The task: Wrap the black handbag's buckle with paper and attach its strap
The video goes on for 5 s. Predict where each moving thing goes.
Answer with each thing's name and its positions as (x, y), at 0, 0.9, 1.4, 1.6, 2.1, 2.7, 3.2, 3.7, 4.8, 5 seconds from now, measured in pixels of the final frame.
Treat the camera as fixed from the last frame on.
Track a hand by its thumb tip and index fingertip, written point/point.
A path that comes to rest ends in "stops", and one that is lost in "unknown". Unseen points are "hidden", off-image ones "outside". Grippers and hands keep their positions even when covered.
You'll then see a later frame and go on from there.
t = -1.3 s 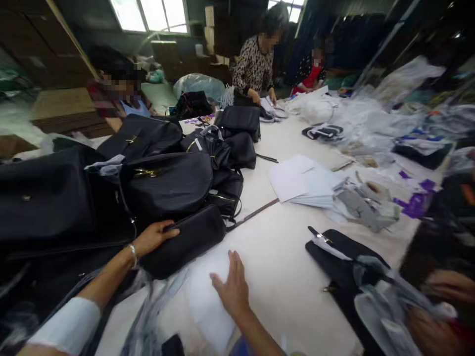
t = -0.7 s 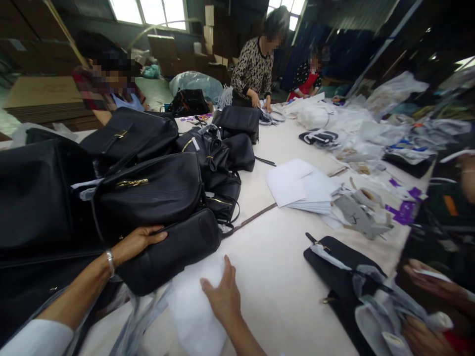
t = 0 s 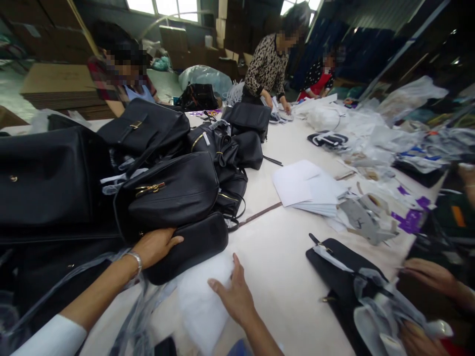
black leather pouch bag: (187, 248) (194, 241) (187, 246) stops
blue tape dispenser: (239, 350) (239, 350) outside outside outside outside stops
small white wrapping paper sheet: hidden hidden hidden hidden (215, 353) outside (210, 346) (213, 350) outside outside
left hand: (181, 239)/(177, 238) (180, 242)/(175, 229) outside outside outside outside/(209, 355) outside/(196, 332) outside/(206, 307) outside outside
right hand: (214, 282)/(236, 256) (226, 286)/(238, 262) outside outside outside/(223, 346) (220, 341)/(217, 344) (228, 337)/(221, 341) outside outside outside

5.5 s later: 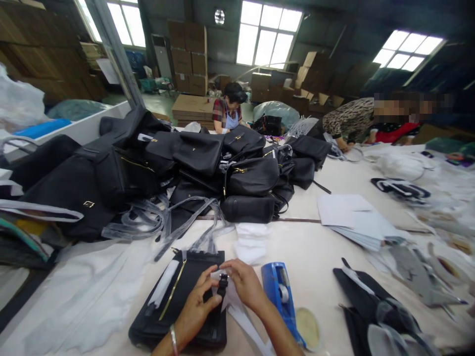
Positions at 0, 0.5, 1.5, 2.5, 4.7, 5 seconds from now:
small white wrapping paper sheet: (232, 296) (232, 282) (224, 279) (217, 279) (228, 269) (223, 277)
left hand: (222, 298)/(224, 292) (222, 281)/(225, 275) (220, 272)/(223, 263) (220, 273)/(220, 267) (227, 267)/(227, 270) (226, 270)/(227, 268)
right hand: (232, 269)/(222, 268) (235, 264)/(229, 256) (232, 266)/(238, 249) (226, 276)/(224, 270) (265, 274)/(263, 264) (230, 276)/(231, 268)

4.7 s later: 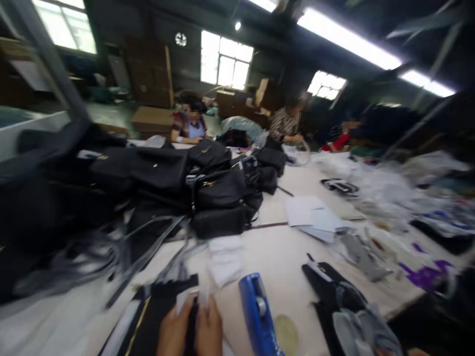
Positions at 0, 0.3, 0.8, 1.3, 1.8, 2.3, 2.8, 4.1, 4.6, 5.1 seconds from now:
small white wrapping paper sheet: (193, 300) (190, 311) (192, 308) (191, 309) (190, 317) (193, 314) (191, 313) (201, 318) (208, 314) (215, 316)
left hand: (193, 297)/(195, 299) (192, 301)/(195, 297) (194, 300)/(196, 293) (195, 299)/(197, 294) (193, 298)/(199, 295) (194, 295)/(202, 296) (195, 296)/(199, 304) (207, 308)/(209, 307) (199, 325)/(207, 313) (208, 327)/(214, 312)
right hand: (234, 293)/(232, 282) (199, 306)/(201, 295) (200, 310)/(201, 299) (197, 316)/(200, 300) (200, 303)/(200, 311) (199, 304)/(199, 303) (200, 314)/(198, 305) (210, 298)/(208, 303) (208, 302)/(210, 304) (216, 304)/(214, 302)

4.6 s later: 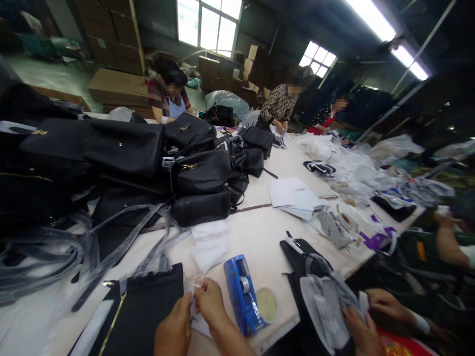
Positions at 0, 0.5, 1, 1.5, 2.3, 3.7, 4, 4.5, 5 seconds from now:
small white wrapping paper sheet: (193, 300) (201, 301) (188, 320) (190, 314) (185, 325) (187, 312) (177, 323) (186, 307) (177, 324)
left hand: (184, 311)/(192, 298) (193, 312)/(200, 297) (200, 305)/(199, 308) (196, 308)/(192, 304) (196, 310)/(195, 308) (195, 308)/(198, 309) (185, 303)/(190, 307) (193, 301)/(198, 300) (174, 317)/(187, 315)
right hand: (194, 289)/(195, 291) (202, 289)/(199, 288) (255, 295)/(252, 292) (263, 315)/(263, 323) (264, 336)/(268, 341) (202, 301)/(198, 291) (193, 294)/(194, 293) (189, 295)/(189, 296) (186, 323)/(186, 307)

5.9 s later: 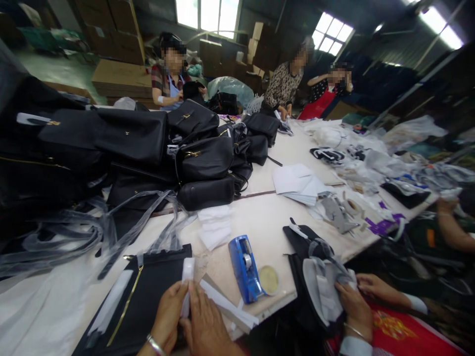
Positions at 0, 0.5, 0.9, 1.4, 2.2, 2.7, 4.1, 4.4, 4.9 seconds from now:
black handbag with gold zipper: (140, 302) (140, 302) (140, 302) (140, 302) (140, 302) (140, 302) (140, 302) (140, 302) (125, 308)
small white wrapping paper sheet: (187, 282) (189, 284) (190, 286) (191, 287) (188, 284) (187, 286) (184, 287) (182, 290) (180, 278)
left hand: (195, 283)/(194, 287) (195, 281)/(195, 290) (196, 283)/(195, 290) (197, 284)/(196, 290) (193, 280)/(193, 289) (193, 280)/(192, 292) (184, 277)/(192, 283) (182, 277)/(187, 292) (181, 292)/(179, 275)
right hand: (196, 328)/(197, 294) (258, 279)/(259, 288) (265, 297)/(266, 307) (263, 302)/(267, 306) (260, 310)/(264, 311) unknown

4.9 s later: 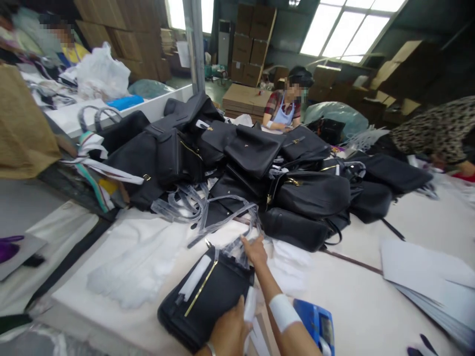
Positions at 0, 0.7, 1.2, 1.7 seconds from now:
black handbag with gold zipper: (208, 299) (209, 302) (196, 299) (218, 292)
small white wrapping paper sheet: (250, 307) (243, 321) (239, 332) (245, 307)
plastic-wrapped bag strap: (241, 242) (220, 244) (221, 270) (234, 228)
left hand: (251, 326)/(247, 301) (221, 241)/(225, 240) (248, 309)/(251, 298) (194, 285)/(197, 280)
right hand: (243, 238)/(259, 236) (229, 279)/(220, 269) (237, 275)/(243, 253) (253, 235)/(257, 234)

